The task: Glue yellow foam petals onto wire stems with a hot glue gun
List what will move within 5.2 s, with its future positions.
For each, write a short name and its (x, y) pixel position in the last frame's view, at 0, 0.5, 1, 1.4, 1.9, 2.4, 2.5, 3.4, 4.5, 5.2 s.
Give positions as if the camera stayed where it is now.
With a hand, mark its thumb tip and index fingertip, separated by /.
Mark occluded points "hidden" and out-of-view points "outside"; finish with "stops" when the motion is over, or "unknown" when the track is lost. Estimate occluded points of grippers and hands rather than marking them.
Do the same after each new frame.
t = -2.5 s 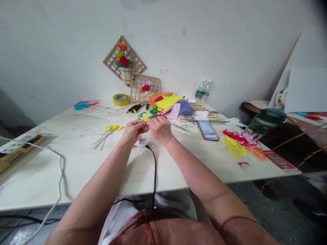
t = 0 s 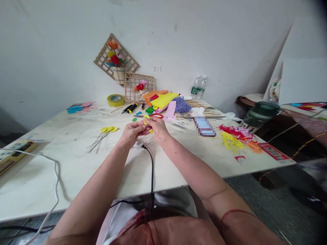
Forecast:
yellow foam petal on wire stem: (146, 120) (145, 121) (144, 119) (146, 118) (135, 112) (136, 119) (133, 117) (129, 117) (133, 121) (132, 121)
left hand: (147, 126)/(147, 126) (148, 126)/(147, 127) (145, 125)/(145, 126) (148, 126)/(147, 126) (139, 120)/(138, 120) (138, 120)/(137, 117) (136, 119)/(136, 117) (133, 118)/(131, 121) stops
right hand: (143, 117)/(146, 122) (143, 117)/(146, 122) (144, 119)/(145, 121) (146, 118)/(149, 121) (145, 120)/(143, 123) (140, 124)/(141, 128) (141, 124)/(141, 128) (138, 129)/(139, 132) (141, 129)/(142, 131) (141, 129)/(141, 132)

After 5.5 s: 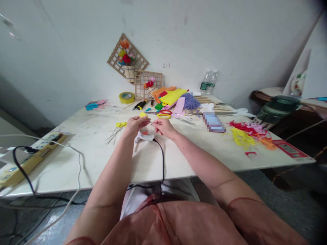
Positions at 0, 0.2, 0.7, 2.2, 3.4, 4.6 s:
yellow foam petal on wire stem: (143, 116) (142, 116) (145, 113) (142, 116) (145, 118) (152, 120)
left hand: (148, 116)/(147, 118) (148, 118)/(148, 118) (139, 110)/(145, 117) (147, 116)/(143, 120) (146, 115)/(146, 118) (151, 118)/(150, 120)

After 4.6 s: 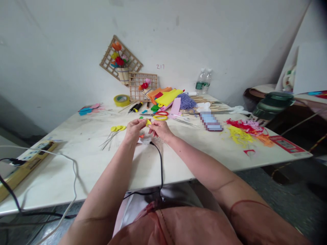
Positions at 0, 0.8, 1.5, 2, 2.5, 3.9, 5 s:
yellow foam petal on wire stem: (148, 122) (148, 121) (147, 121) (141, 120) (140, 119) (140, 121) (132, 119)
left hand: (147, 120)/(146, 123) (146, 120)/(145, 122) (146, 119)/(144, 122) (138, 116)/(139, 119) (141, 118)/(139, 121) (139, 116)/(140, 119) (125, 111)/(133, 115)

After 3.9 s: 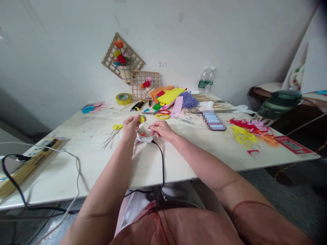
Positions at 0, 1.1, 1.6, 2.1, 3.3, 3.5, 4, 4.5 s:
yellow foam petal on wire stem: (142, 119) (134, 117) (132, 116) (135, 114) (135, 114) (137, 112) (142, 102) (145, 98)
left hand: (140, 114)/(142, 118) (126, 109)/(135, 113) (138, 114)/(138, 117) (139, 114)/(139, 119) (119, 112)/(121, 116) (123, 113)/(122, 118) (139, 114)/(137, 121) (152, 117)/(152, 122)
right hand: (149, 127)/(150, 129) (149, 128)/(149, 131) (149, 127)/(150, 131) (150, 126)/(150, 129) (150, 127)/(150, 130) (152, 126)/(151, 128) (153, 119)/(151, 122) (153, 119)/(153, 122)

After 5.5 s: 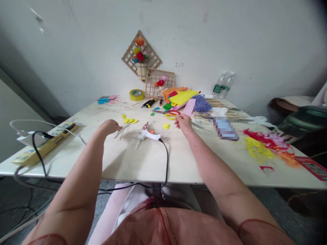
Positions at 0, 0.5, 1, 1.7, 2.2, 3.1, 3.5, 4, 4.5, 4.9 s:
yellow foam petal: (167, 126) (167, 126) (167, 126) (167, 126) (167, 126) (167, 126) (167, 126) (167, 126) (167, 124) (167, 118)
left hand: (123, 129)/(117, 129) (137, 99)/(131, 109) (166, 114)/(165, 114) (166, 117)/(161, 116) (166, 123)/(160, 110) (158, 112)/(157, 116) (160, 112)/(158, 117) (162, 115)/(160, 118) (163, 117)/(160, 120) (166, 118)/(164, 119)
right hand: (177, 115)/(175, 119) (174, 115)/(173, 119) (170, 114)/(170, 115) (168, 114)/(167, 115) (167, 121)/(165, 122) (174, 113)/(175, 119) (170, 124)/(168, 122) (170, 125)/(166, 124) (169, 122)/(167, 123) (168, 119)/(166, 119)

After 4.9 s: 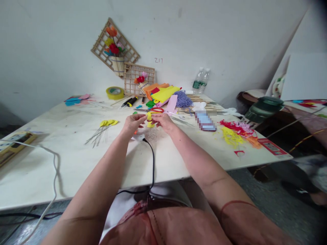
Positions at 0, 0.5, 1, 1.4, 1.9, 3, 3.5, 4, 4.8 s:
yellow foam petal: (149, 117) (147, 117) (150, 116) (147, 117) (147, 119) (146, 113) (145, 113) (144, 112) (147, 115)
right hand: (151, 118)/(149, 117) (149, 118)/(148, 119) (151, 117)/(149, 115) (152, 116)/(148, 114) (149, 121)/(150, 121) (180, 117)/(181, 115) unknown

